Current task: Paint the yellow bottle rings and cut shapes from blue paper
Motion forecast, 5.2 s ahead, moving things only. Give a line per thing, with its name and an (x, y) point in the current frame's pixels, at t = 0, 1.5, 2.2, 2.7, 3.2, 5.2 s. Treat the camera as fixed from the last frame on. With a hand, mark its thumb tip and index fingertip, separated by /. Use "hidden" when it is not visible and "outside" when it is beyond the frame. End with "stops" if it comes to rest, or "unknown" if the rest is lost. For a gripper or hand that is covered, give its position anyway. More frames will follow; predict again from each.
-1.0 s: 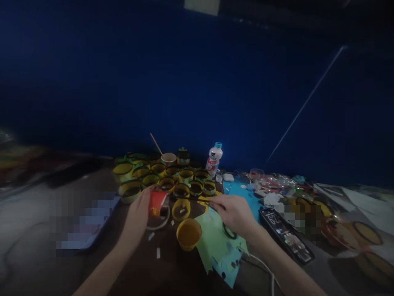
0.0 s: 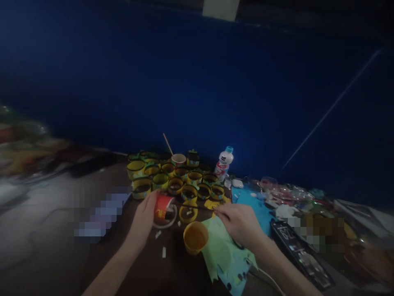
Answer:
red paper cup of dark paint: (164, 207) hidden (164, 207) (164, 206) (153, 202) (147, 198)
long red paintbrush: (206, 209) (207, 212) (201, 221) (206, 207) (213, 211) (217, 209)
right hand: (218, 214)/(217, 223) (223, 216)/(219, 222) (212, 218)/(208, 225) (215, 213)/(211, 220) (226, 214)/(223, 224) (233, 216)/(232, 222)

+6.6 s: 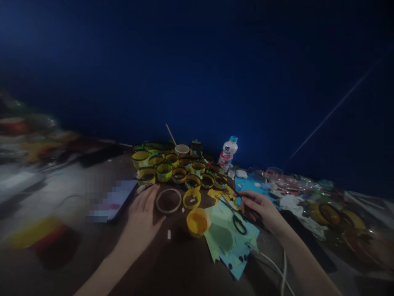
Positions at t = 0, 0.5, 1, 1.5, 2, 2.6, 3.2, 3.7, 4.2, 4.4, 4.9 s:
long red paintbrush: (229, 185) (228, 184) (221, 201) (237, 188) (242, 182) (241, 180) (241, 182) (244, 185) (236, 171) (233, 174) (230, 193)
cup of yellow paint: (198, 222) (198, 222) (205, 221) (223, 206) stops
yellow bottle ring: (192, 199) (192, 199) (192, 199) (192, 199) (192, 199) (195, 205) (194, 203) (181, 191) (175, 187) (172, 189) (171, 187)
left hand: (161, 213)/(158, 189) (180, 235)/(178, 206) (202, 242)/(195, 212) (220, 229)/(212, 201) (185, 214)/(192, 200) (195, 224)/(204, 199) (187, 215)/(201, 196) (183, 199)/(183, 184) (177, 193)/(178, 178) (175, 195)/(177, 180) (172, 190)/(173, 178)
right hand: (241, 197)/(235, 196) (236, 195)/(232, 197) (223, 208)/(220, 208) (240, 199)/(236, 198) (247, 195)/(243, 194) (247, 195)/(244, 194) (246, 195)/(242, 192) (243, 194)/(236, 185) (246, 171)/(240, 169) (240, 173)/(234, 175) (226, 191)/(218, 192)

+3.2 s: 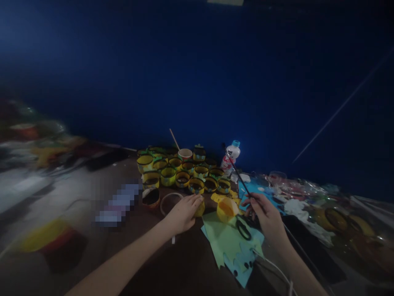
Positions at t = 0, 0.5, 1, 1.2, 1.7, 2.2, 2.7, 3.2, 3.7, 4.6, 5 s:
long red paintbrush: (245, 186) (249, 189) (241, 175) (237, 178) (236, 197) (236, 194) (234, 192) (237, 186) (215, 191) (237, 188) (243, 190)
yellow bottle ring: (198, 207) (186, 195) (179, 190) (177, 192) (175, 190) (176, 190) (177, 190) (176, 189) (190, 204) (184, 195) (185, 197)
left hand: (192, 219)/(205, 200) (188, 203)/(188, 188) (182, 197)/(183, 182) (180, 199)/(182, 184) (177, 194)/(178, 182) (177, 195)/(179, 183) (178, 196)/(180, 183) (178, 196)/(173, 182) (189, 215)/(186, 197) (184, 199)/(180, 188) (186, 203)/(181, 191)
right hand: (250, 199)/(247, 196) (248, 198)/(241, 189) (251, 175)/(245, 173) (244, 177)/(239, 179) (231, 195)/(224, 196) (232, 192)/(224, 193) (232, 189)/(225, 191) (240, 184)/(232, 182) (204, 210)/(202, 189) (227, 185)/(221, 180) (230, 188)/(224, 183)

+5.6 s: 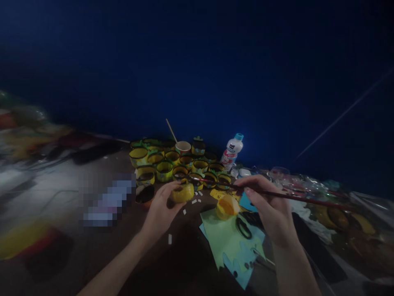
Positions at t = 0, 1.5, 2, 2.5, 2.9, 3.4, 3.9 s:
long red paintbrush: (257, 191) (257, 188) (260, 190) (270, 190) (260, 195) (275, 192) (264, 196)
yellow bottle ring: (183, 192) (187, 198) (186, 201) (186, 199) (184, 202) (184, 199) (182, 201)
left hand: (182, 199)/(180, 187) (185, 206)/(179, 188) (183, 205)/(178, 186) (180, 205)/(177, 186) (176, 202)/(176, 185) (176, 203)/(176, 185) (172, 199)/(176, 184)
right hand: (244, 187)/(237, 185) (252, 190)/(246, 187) (254, 191)/(247, 189) (270, 191)/(263, 190) (257, 197)/(249, 195) (276, 193)/(265, 191) (263, 195)/(252, 195)

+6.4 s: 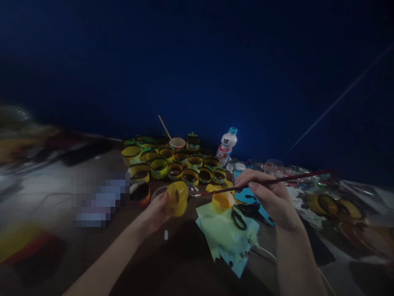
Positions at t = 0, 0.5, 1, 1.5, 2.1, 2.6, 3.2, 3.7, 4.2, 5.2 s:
long red paintbrush: (254, 184) (254, 186) (254, 193) (262, 186) (252, 194) (250, 196) (257, 186) (253, 183) (225, 195) (210, 204)
yellow bottle ring: (177, 199) (172, 193) (172, 196) (173, 194) (171, 198) (171, 194) (171, 194) (171, 195) (175, 186) (188, 200)
left hand: (171, 192)/(180, 191) (164, 185)/(172, 188) (165, 187)/(173, 187) (166, 189)/(173, 186) (164, 188)/(173, 188) (162, 186)/(172, 185) (162, 184)/(171, 186) (163, 185)/(171, 186) (168, 184)/(182, 184) (183, 210)/(183, 191)
right hand: (250, 182)/(240, 187) (248, 183)/(237, 184) (242, 189)/(229, 193) (254, 184)/(242, 186) (237, 190)/(227, 193) (239, 193)/(230, 201) (248, 183)/(237, 186) (242, 178)/(230, 180) (203, 193)/(206, 183) (201, 211)/(196, 198)

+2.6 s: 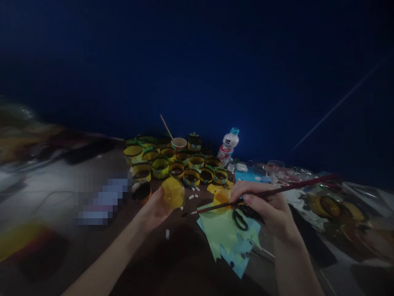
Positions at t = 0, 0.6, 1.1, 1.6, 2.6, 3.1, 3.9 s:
long red paintbrush: (254, 197) (260, 187) (256, 184) (228, 195) (212, 204) (211, 209) (248, 186)
yellow bottle ring: (173, 193) (172, 193) (172, 194) (177, 185) (190, 200) (188, 201) (183, 198)
left hand: (164, 186)/(174, 185) (164, 183)/(173, 186) (165, 184)/(173, 185) (170, 184)/(183, 184) (185, 209)/(185, 190) (184, 210)/(185, 191) (185, 206)/(180, 191)
right hand: (242, 193)/(233, 201) (251, 183)/(240, 186) (245, 178)/(233, 180) (205, 193)/(208, 183) (203, 211)/(199, 198) (197, 209)/(194, 200) (234, 181)/(225, 187)

